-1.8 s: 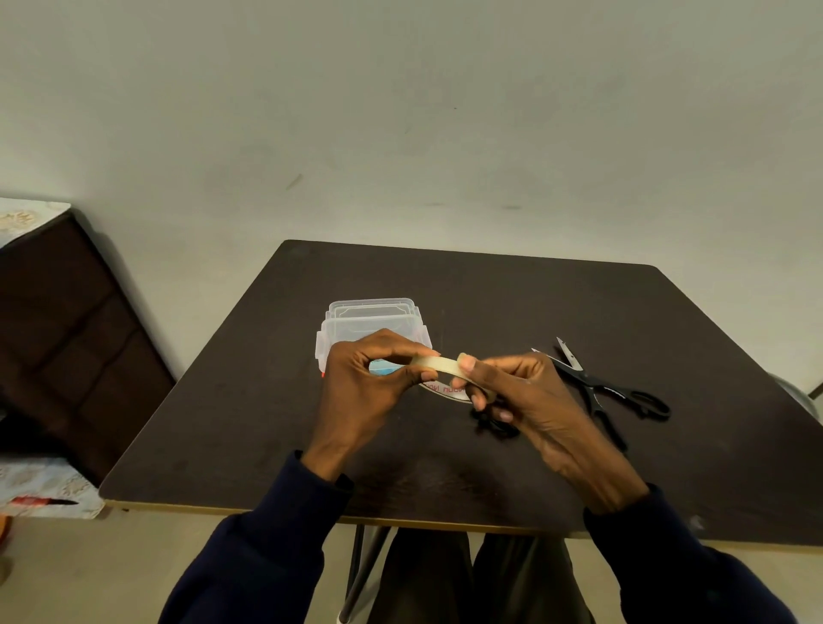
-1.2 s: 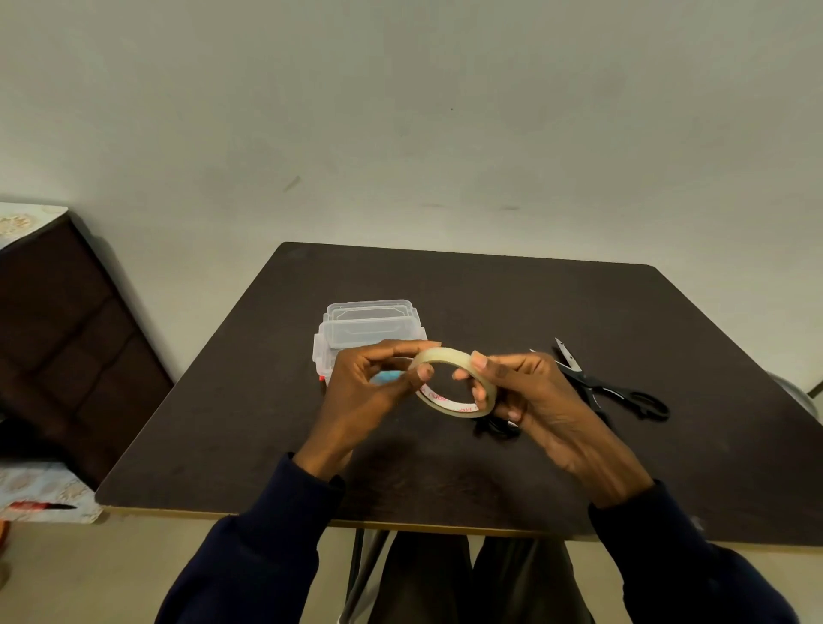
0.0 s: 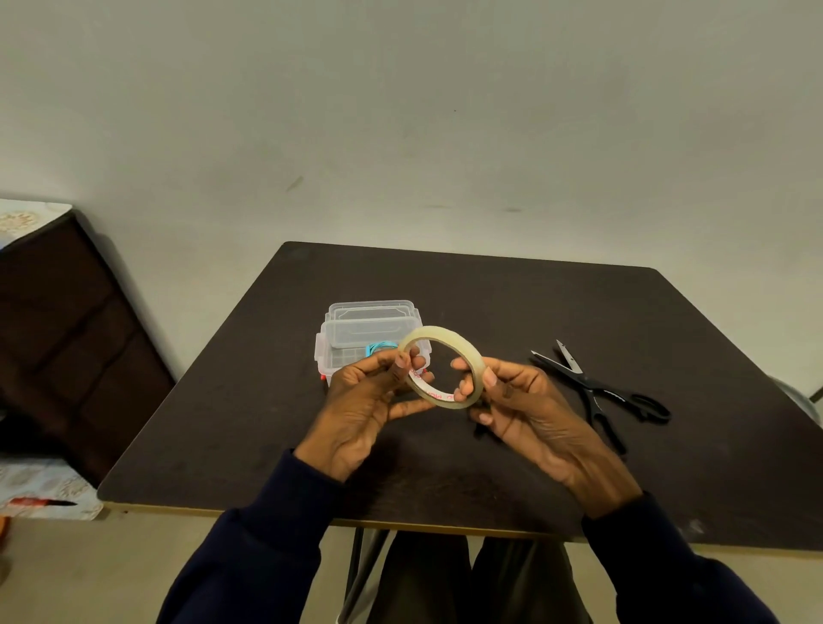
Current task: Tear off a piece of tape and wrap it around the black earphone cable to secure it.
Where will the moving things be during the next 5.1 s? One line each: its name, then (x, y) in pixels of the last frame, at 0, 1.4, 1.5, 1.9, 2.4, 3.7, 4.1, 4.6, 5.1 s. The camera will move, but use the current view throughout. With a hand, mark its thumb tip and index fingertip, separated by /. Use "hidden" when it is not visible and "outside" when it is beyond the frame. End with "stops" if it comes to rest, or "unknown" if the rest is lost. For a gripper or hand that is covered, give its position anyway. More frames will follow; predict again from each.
roll of clear tape: (440, 368) (440, 385) (435, 387) (440, 388) stops
left hand: (410, 361)/(421, 352) (433, 375)/(439, 349) (447, 387)/(453, 359) (434, 380)/(443, 368) (437, 386)/(442, 369) stops
right hand: (476, 376)/(451, 368) (477, 373)/(454, 388) (467, 374)/(453, 394) (474, 386)/(452, 385) (471, 391)/(453, 383) (474, 392)/(460, 391) (482, 391)/(459, 394) (470, 386)/(455, 392) (474, 395)/(456, 392)

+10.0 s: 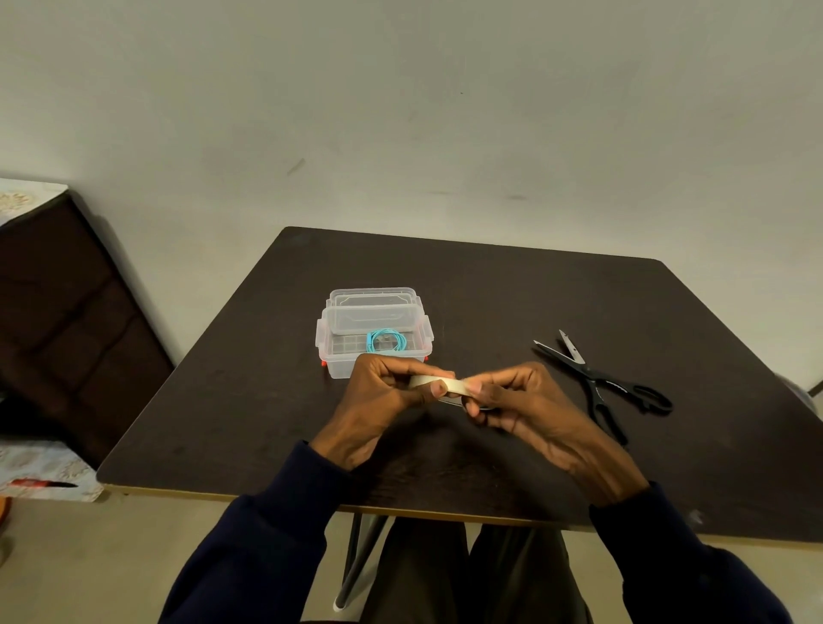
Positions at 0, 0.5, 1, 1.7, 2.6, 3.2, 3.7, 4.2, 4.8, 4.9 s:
roll of clear tape: (447, 390) (452, 392) (456, 389) (458, 379) (463, 377) (453, 382) stops
left hand: (442, 388)/(445, 373) (442, 388)/(451, 376) (453, 385)/(459, 359) (425, 364)/(425, 344) (427, 369)/(424, 349) (428, 365)/(430, 346) (433, 371)/(430, 353) (421, 365)/(421, 347) stops
right hand: (470, 389)/(455, 388) (483, 396)/(460, 388) (476, 382)/(462, 387) (487, 372)/(465, 383) (492, 379)/(472, 385) (472, 377)/(453, 377) (470, 380)/(456, 373) (468, 375)/(449, 368) (480, 388)/(453, 368) (477, 381)/(454, 364)

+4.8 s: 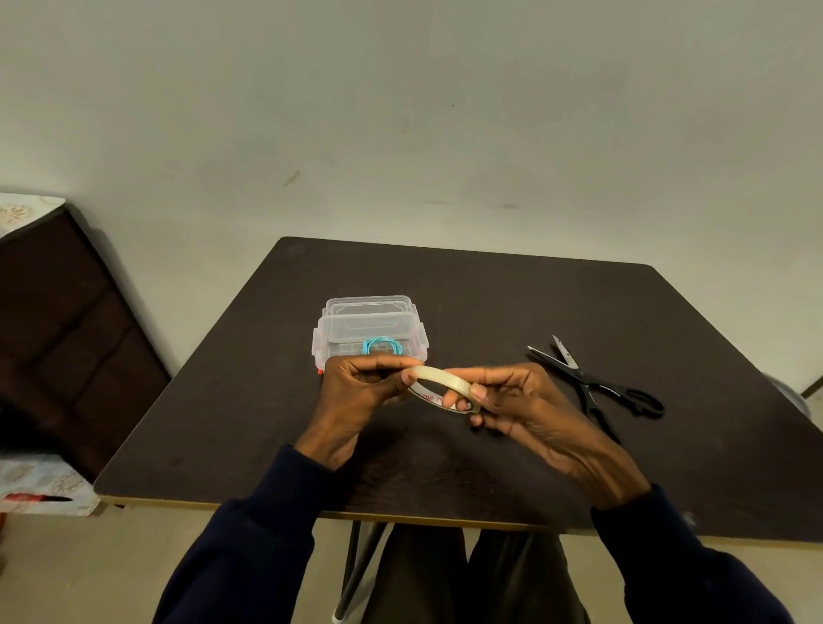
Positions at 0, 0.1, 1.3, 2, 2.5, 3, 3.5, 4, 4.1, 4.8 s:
roll of clear tape: (442, 390) (442, 387) (441, 399) (445, 416) (458, 408) (455, 406) (441, 412) (468, 425) (460, 423) (470, 412)
left hand: (413, 373)/(415, 351) (411, 373)/(412, 352) (435, 385)/(439, 376) (442, 385)/(431, 363) (475, 426)/(461, 390) (469, 422)/(457, 390) (463, 394)/(444, 382) (480, 382)/(473, 372) (479, 380)/(474, 373) (480, 358)/(475, 355)
right hand: (473, 393)/(447, 374) (471, 386)/(448, 370) (465, 398)/(457, 379) (456, 394)/(457, 393) (472, 388)/(468, 379) (472, 384)/(468, 376) (481, 377)/(469, 366) (472, 352)/(473, 346) (482, 355)/(476, 342) (614, 430)/(637, 409)

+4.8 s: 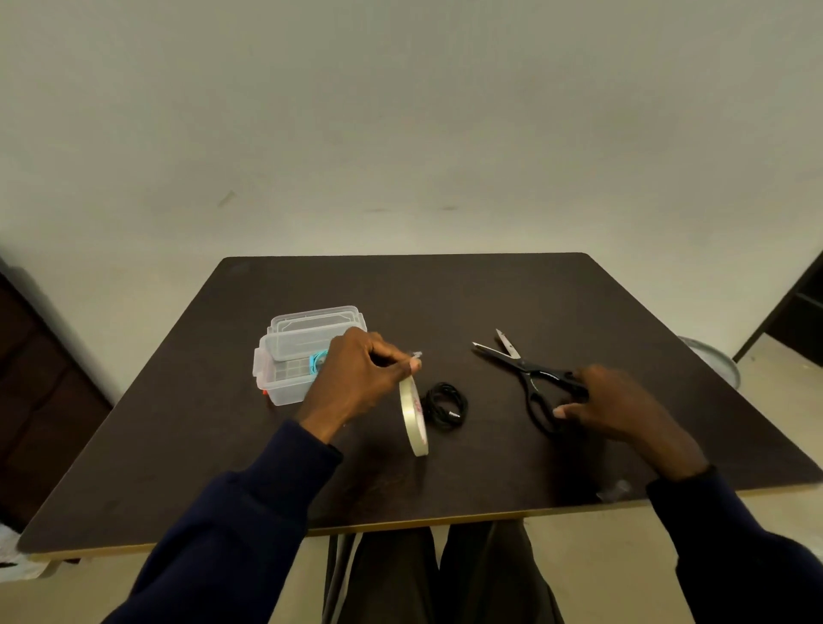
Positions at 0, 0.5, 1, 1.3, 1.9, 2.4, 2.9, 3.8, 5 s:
roll of clear tape: (413, 414) (413, 416) (446, 422) (425, 417) (400, 411) (403, 406) (399, 411) (395, 407) (431, 408)
black-handled scissors: (529, 371) (507, 367) (516, 359) (508, 370) (473, 385) (459, 381) (453, 383) (452, 375) (526, 371)
small piece of clear tape: hidden hidden hidden hidden hidden hidden hidden (380, 343) (406, 341)
left hand: (418, 361)/(414, 358) (419, 362)/(418, 359) (445, 361)/(442, 365) (422, 359)/(420, 361) (411, 356)/(408, 356) (413, 353)/(412, 350) (407, 349)/(406, 350) (385, 341)/(383, 344) (429, 379)/(414, 342)
right hand: (554, 414)/(575, 391) (528, 396)/(535, 385) (516, 399)/(536, 359) (530, 414)/(519, 355) (506, 413)/(489, 367) (486, 406)/(472, 357) (485, 401)/(466, 360) (489, 393)/(470, 363) (541, 396)/(563, 381)

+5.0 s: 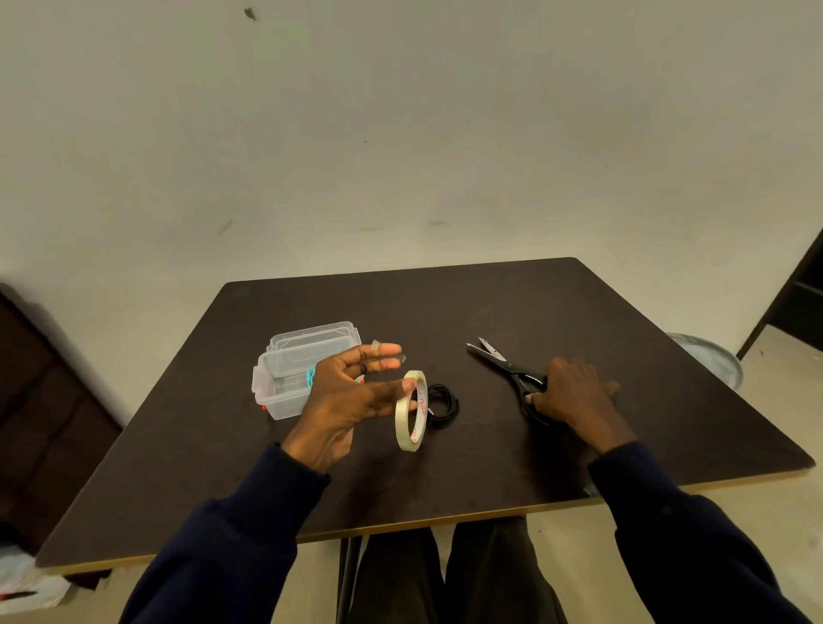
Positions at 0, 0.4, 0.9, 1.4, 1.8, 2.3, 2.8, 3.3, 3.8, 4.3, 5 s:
roll of clear tape: (411, 410) (429, 397) (445, 372) (548, 369) (559, 369) stops
black-handled scissors: (512, 373) (547, 360) stops
small piece of clear tape: (388, 350) (392, 341) (404, 333) (428, 350) (426, 353) (413, 350) (437, 368) (439, 391) (446, 387) (441, 391) (439, 388)
left hand: (411, 384)/(397, 351) (414, 372)/(406, 341) (427, 360)/(415, 333) (415, 346)/(429, 351) (430, 362)/(434, 354) (415, 356)/(422, 348) (404, 374)/(402, 361) (432, 392)/(429, 388) (435, 389)/(431, 382) (433, 384)/(440, 387) (445, 396)/(441, 388)
right hand: (528, 397)/(549, 381) (551, 377)/(573, 373) (433, 407)/(441, 331) (546, 395)/(546, 353) (436, 361)/(442, 353) (427, 349)/(428, 351) (446, 359)/(450, 358) (446, 376)/(448, 368) (455, 383)/(459, 373) (444, 381)/(447, 373) (449, 376)/(454, 385)

